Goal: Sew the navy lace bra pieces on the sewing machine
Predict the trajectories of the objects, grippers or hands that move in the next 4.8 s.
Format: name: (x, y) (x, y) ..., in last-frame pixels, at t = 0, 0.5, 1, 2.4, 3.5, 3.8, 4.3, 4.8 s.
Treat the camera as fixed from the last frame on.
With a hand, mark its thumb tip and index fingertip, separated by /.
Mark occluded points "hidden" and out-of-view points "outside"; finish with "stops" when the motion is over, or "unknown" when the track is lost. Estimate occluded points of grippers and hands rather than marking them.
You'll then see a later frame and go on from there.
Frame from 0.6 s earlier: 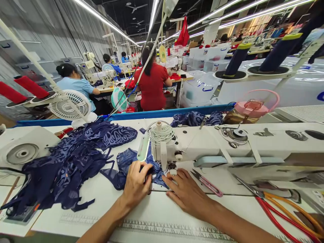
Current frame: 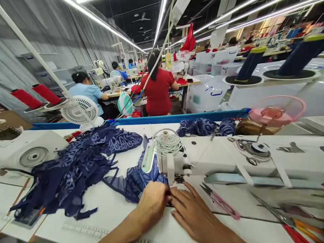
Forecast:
navy lace bra piece: (141, 181) (136, 179) (136, 178) (135, 171) (129, 185) stops
left hand: (168, 195)/(166, 195) (159, 190)/(167, 188) (160, 193)/(168, 188) (154, 185)/(158, 182) (160, 184)/(162, 186) (163, 187)/(164, 185) (160, 182)/(163, 185) (161, 184)/(162, 186)
right hand: (172, 209)/(167, 199) (174, 213)/(166, 199) (172, 216)/(166, 197) (178, 189)/(172, 191) (171, 183)/(167, 187) (172, 183)/(167, 185) (172, 183)/(169, 188) (177, 192)/(173, 190)

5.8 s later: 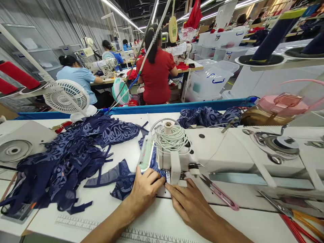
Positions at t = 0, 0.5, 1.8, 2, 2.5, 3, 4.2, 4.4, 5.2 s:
left hand: (157, 179)/(166, 179) (156, 176)/(165, 176) (156, 177)/(164, 177) (158, 174)/(163, 177) (159, 171)/(160, 174) (158, 170)/(160, 175) (159, 171)/(161, 176) stops
right hand: (175, 193)/(164, 185) (176, 186)/(169, 186) (175, 186)/(164, 180) (176, 186)/(163, 177) (174, 185)/(163, 176) (174, 185)/(161, 177) (174, 184)/(168, 181) (174, 186)/(165, 180) (174, 187)/(164, 181)

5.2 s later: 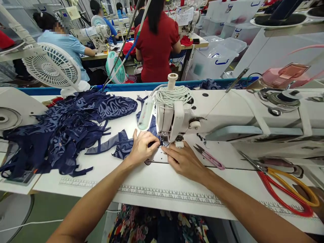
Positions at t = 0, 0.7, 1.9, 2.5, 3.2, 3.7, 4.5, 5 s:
left hand: (158, 142)/(158, 145) (159, 142)/(159, 146) (159, 141)/(158, 145) (159, 144)/(160, 145) (152, 147)/(160, 148) (152, 143)/(159, 144) (153, 144)/(159, 143) (144, 141)/(143, 148)

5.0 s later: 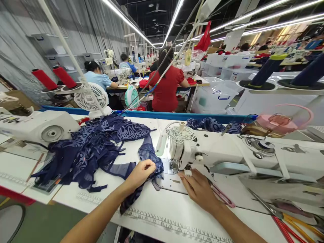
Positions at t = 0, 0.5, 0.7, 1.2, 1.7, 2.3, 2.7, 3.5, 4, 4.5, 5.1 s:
navy lace bra piece: (144, 169) (142, 186) (141, 193) (143, 193) (147, 199) (151, 201) (151, 193) (142, 188) (147, 203) (150, 205) (147, 206)
left hand: (156, 166)/(155, 172) (157, 182)/(155, 187) (158, 185)/(153, 191) (153, 180)/(148, 186) (143, 184)/(141, 185) (142, 183)/(147, 184) (142, 184)/(143, 198) (126, 186)/(132, 181) (140, 199)/(145, 191) (147, 186)/(150, 186) (152, 183)/(154, 183)
right hand: (184, 178)/(181, 180) (164, 182)/(162, 186) (162, 181)/(164, 191) (163, 180)/(163, 185) (153, 184)/(149, 184) (162, 189)/(156, 188) (158, 182)/(157, 189) (160, 188)/(156, 190) (162, 186)/(160, 189) stops

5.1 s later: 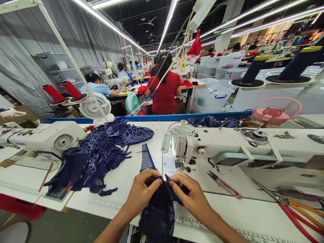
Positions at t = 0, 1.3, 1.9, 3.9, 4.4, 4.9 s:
navy lace bra piece: (159, 201) (160, 205) (162, 202) (147, 165) stops
left hand: (161, 179)/(163, 180) (165, 182)/(168, 180) (162, 177)/(164, 179) (165, 178)/(172, 180) (169, 176)/(175, 176) (167, 176)/(174, 176)
right hand: (172, 182)/(170, 185) (172, 184)/(168, 185) (179, 186)/(171, 187) (181, 180)/(174, 177) (186, 174)/(181, 170) (187, 171)/(181, 172)

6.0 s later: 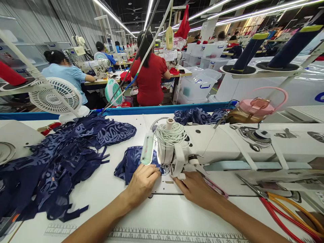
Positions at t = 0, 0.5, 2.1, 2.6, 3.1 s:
right hand: (176, 176)/(177, 183) (170, 177)/(166, 173) (169, 177)/(165, 171) (170, 178)/(164, 174) unknown

